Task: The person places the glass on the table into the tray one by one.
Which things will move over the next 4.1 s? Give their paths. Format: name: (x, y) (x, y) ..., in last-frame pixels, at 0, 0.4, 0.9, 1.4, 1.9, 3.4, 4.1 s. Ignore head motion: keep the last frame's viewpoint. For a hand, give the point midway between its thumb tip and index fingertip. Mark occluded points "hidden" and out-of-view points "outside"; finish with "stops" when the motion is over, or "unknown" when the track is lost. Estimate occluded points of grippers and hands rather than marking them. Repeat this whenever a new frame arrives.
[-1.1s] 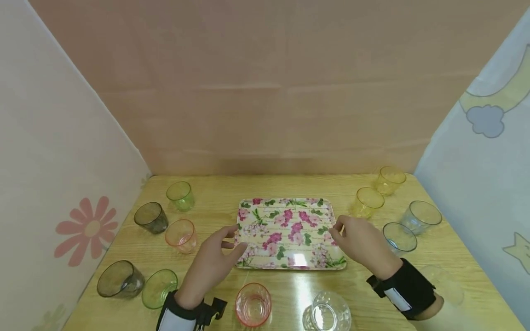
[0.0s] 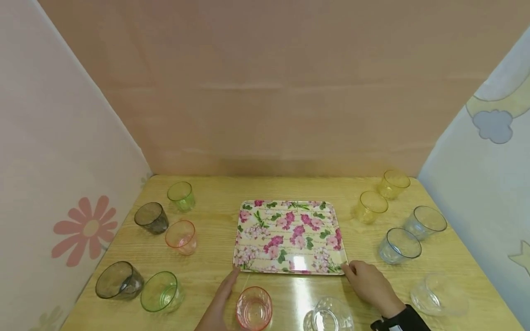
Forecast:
pink glass: (254, 310) (254, 310) (253, 304) (247, 240) (252, 210) (250, 202) (250, 202)
left hand: (251, 297) (253, 303) (260, 305) (256, 239) (258, 210) (244, 216) (322, 292)

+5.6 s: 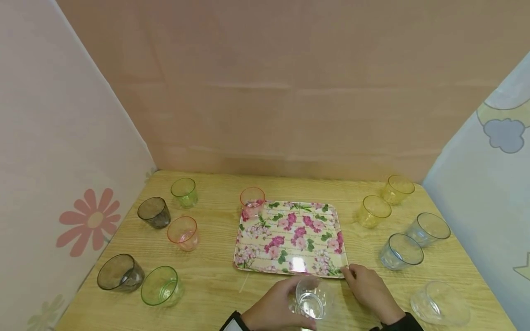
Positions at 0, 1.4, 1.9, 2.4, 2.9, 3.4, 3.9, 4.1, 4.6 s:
clear glass: (313, 299) (249, 231) (248, 230) (249, 225) stops
left hand: (323, 303) (255, 231) (254, 230) (254, 226) (250, 222) (242, 222) (198, 255) (175, 262) (157, 279)

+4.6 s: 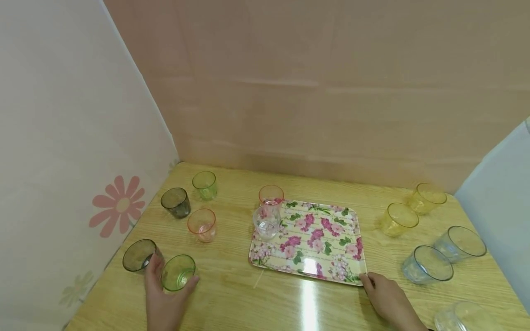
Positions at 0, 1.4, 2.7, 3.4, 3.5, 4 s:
green glass: (180, 274) (223, 257) (261, 247) stops
left hand: (175, 267) (231, 256) (269, 247) (243, 228) (246, 231) (253, 237)

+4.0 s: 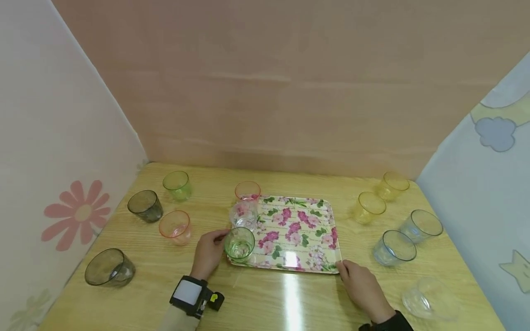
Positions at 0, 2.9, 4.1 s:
clear glass: (431, 300) (425, 295) (301, 208)
right hand: (346, 276) (429, 288) (303, 210)

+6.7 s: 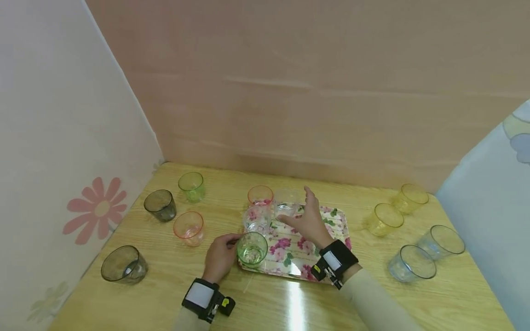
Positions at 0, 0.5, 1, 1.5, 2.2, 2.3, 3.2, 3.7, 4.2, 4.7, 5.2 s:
blue glass: (412, 264) (412, 264) (412, 264) (412, 264) (401, 251) (383, 244) (301, 226) (288, 228) (284, 227) stops
right hand: (298, 202) (368, 219) (435, 248) (427, 261) (408, 250) (392, 242) (305, 228) (291, 230) (287, 229) (288, 228) (327, 217)

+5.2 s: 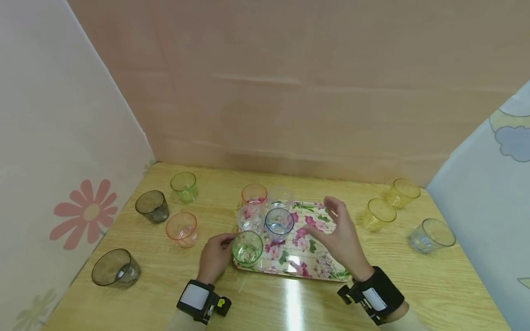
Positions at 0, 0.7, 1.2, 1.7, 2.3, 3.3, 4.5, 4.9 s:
blue glass: (432, 236) (432, 236) (432, 236) (432, 236) (431, 236) (348, 241) (289, 254) (286, 252)
right hand: (321, 215) (434, 209) (456, 223) (446, 229) (444, 230) (349, 241) (287, 257) (285, 255)

